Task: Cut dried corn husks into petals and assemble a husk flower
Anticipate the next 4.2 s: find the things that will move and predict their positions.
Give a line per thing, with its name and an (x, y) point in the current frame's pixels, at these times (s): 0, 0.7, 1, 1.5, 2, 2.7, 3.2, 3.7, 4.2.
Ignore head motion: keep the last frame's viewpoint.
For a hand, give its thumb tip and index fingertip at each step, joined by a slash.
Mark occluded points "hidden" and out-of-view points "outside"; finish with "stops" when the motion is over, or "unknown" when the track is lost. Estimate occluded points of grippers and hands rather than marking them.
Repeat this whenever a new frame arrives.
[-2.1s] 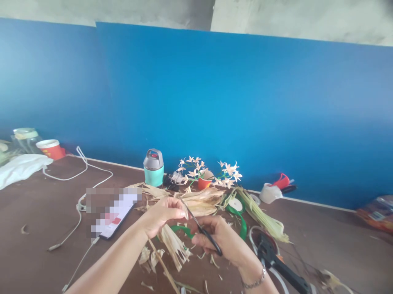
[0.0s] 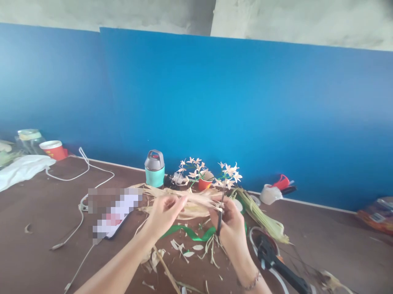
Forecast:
black-handled scissors: (220, 214) (216, 215) (207, 222) (227, 205) (231, 205) (211, 222) (217, 208) (227, 206) (230, 204)
dried corn husk with a jagged end: (192, 198) (187, 206) (182, 203) (193, 202) (195, 201) (183, 198) (188, 202) (193, 200) (194, 201)
left hand: (186, 199)/(185, 212) (188, 205)/(189, 200) (199, 214)/(196, 208) (193, 212)/(198, 202) (192, 209)/(196, 205) (196, 206)/(199, 218) (193, 208)/(194, 207) (192, 201)/(190, 215) (194, 210)/(191, 213)
right hand: (209, 212)/(211, 202) (202, 220)/(204, 205) (192, 222)/(197, 211) (214, 206)/(217, 202) (217, 204)/(222, 201) (212, 223)/(202, 211) (207, 207)/(206, 205) (214, 208)/(219, 200) (217, 205)/(220, 200)

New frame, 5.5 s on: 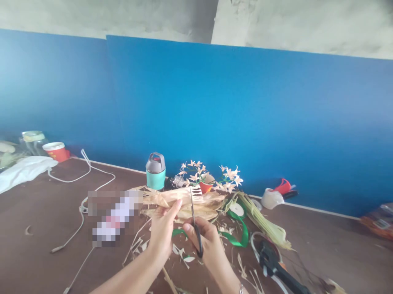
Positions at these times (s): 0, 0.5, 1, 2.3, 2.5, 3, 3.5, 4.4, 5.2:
black-handled scissors: (195, 224) (193, 224) (194, 226) (198, 231) (198, 231) (198, 233) (199, 236) (200, 240) (200, 240)
dried corn husk with a jagged end: (171, 197) (170, 195) (178, 194) (181, 197) (181, 197) (181, 197) (179, 198) stops
left hand: (181, 201)/(177, 211) (177, 196)/(171, 203) (183, 198)/(179, 200) (180, 195)/(181, 196) (180, 195)/(181, 196) (178, 196)/(179, 199) (178, 198)/(180, 202) (179, 202)/(179, 206) (179, 201)/(175, 207)
right hand: (184, 224)/(186, 233) (183, 225)/(182, 228) (185, 230)/(183, 232) (189, 236)/(188, 241) (190, 236)/(189, 243) (188, 240)/(190, 244) (190, 249)/(192, 251) (193, 256)/(195, 258) (191, 258)/(195, 255)

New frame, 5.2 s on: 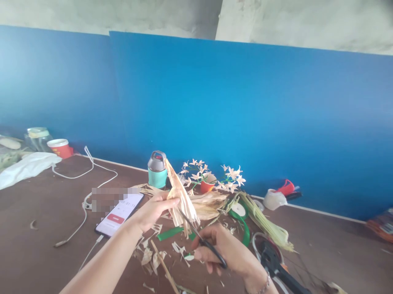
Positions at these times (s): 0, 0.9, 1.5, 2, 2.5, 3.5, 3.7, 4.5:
black-handled scissors: (202, 239) (204, 244) (205, 245) (207, 244) (206, 240) (205, 238) (205, 238) (217, 227)
dried corn husk with a jagged end: (181, 198) (181, 195) (182, 194) (180, 190) (179, 187) (176, 186) stops
left hand: (181, 200)/(177, 206) (179, 198)/(173, 210) (180, 197)/(173, 209) (180, 195)/(170, 208) (181, 194)/(180, 206) (182, 194)/(185, 206) (181, 195)/(184, 205) (181, 194)/(183, 202)
right hand: (193, 257)/(196, 254) (194, 260)/(198, 256) (196, 262)/(199, 255) (197, 257)/(199, 252) (197, 253)/(198, 250) (195, 248)/(197, 247) (195, 247)/(197, 246) (205, 235)/(206, 228)

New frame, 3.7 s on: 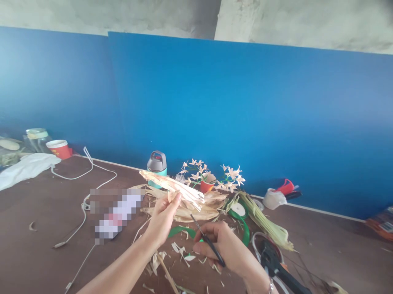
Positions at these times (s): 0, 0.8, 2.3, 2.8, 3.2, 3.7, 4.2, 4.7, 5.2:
black-handled scissors: (204, 238) (216, 226) (217, 219) (207, 251) (209, 241) (191, 247) (199, 245) (206, 244) (220, 238)
dried corn husk with a jagged end: (175, 187) (173, 186) (168, 208) stops
left hand: (180, 195)/(183, 205) (180, 194)/(182, 202) (206, 216)/(204, 219) (186, 248)/(185, 258) (173, 253)/(188, 251) (181, 252)/(190, 251) (180, 237)/(180, 241) (166, 229)/(178, 231) (177, 254)/(195, 256)
right hand: (194, 247)/(197, 247) (204, 235)/(206, 228) (205, 222)/(208, 208) (204, 253)/(199, 242) (213, 251)/(206, 236) (203, 267)/(190, 244) (204, 260)/(196, 242) (208, 258)/(201, 239) (216, 246)/(214, 230)

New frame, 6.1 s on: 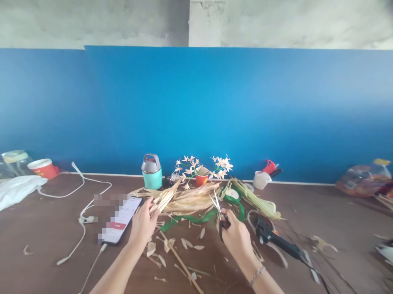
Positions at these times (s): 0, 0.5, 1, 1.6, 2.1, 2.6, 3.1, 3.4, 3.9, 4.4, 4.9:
black-handled scissors: (220, 216) (207, 217) (194, 211) (200, 201) (202, 200) (205, 198) (212, 196) (212, 198) (212, 199) (214, 197) (242, 184)
dried corn husk with a jagged end: (165, 198) (177, 201) (181, 219) (174, 192) (175, 193) (186, 181) (180, 168) (178, 171) (174, 171) (191, 187) (222, 167)
left hand: (155, 208)/(153, 198) (171, 212)/(167, 204) (176, 216)/(181, 215) (171, 191)/(169, 189) (176, 192)/(172, 190) (188, 179)/(190, 180) (185, 169)/(185, 171) (184, 172)/(183, 175) (181, 174)/(180, 175) (194, 190)/(193, 189) (193, 186)/(192, 190)
right hand: (223, 223)/(220, 215) (196, 215)/(196, 215) (182, 217)/(185, 209) (195, 195)/(194, 201) unknown

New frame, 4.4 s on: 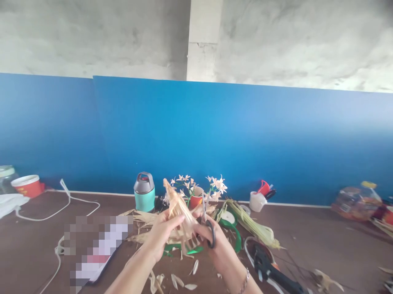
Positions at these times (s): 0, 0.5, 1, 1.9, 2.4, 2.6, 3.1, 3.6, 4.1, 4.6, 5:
black-handled scissors: (206, 222) (234, 209) (238, 207) (219, 217) (211, 221) (211, 222) (178, 254) (181, 249) (184, 245) (184, 241) (186, 240)
dried corn husk with a jagged end: (181, 212) (212, 191) (214, 191) (198, 199) (182, 216) (180, 217) (143, 210) (151, 210) (158, 216) stops
left hand: (186, 214)/(185, 213) (186, 208)/(185, 212) (176, 198)/(178, 197) (187, 205)/(192, 207) (188, 218)/(189, 216) (188, 218)/(188, 215) (161, 202)/(157, 219) (166, 204)/(162, 216) (177, 212)/(169, 233) (174, 213)/(170, 236) (176, 210)/(170, 235)
right hand: (195, 224)/(194, 217) (219, 207)/(223, 199) (221, 208)/(226, 198) (206, 216)/(211, 205) (197, 226)/(201, 213) (197, 223)/(201, 211) (170, 258)/(168, 269) (170, 252)/(169, 250) (170, 250)/(171, 243) (172, 241)/(177, 250) (173, 240)/(179, 249)

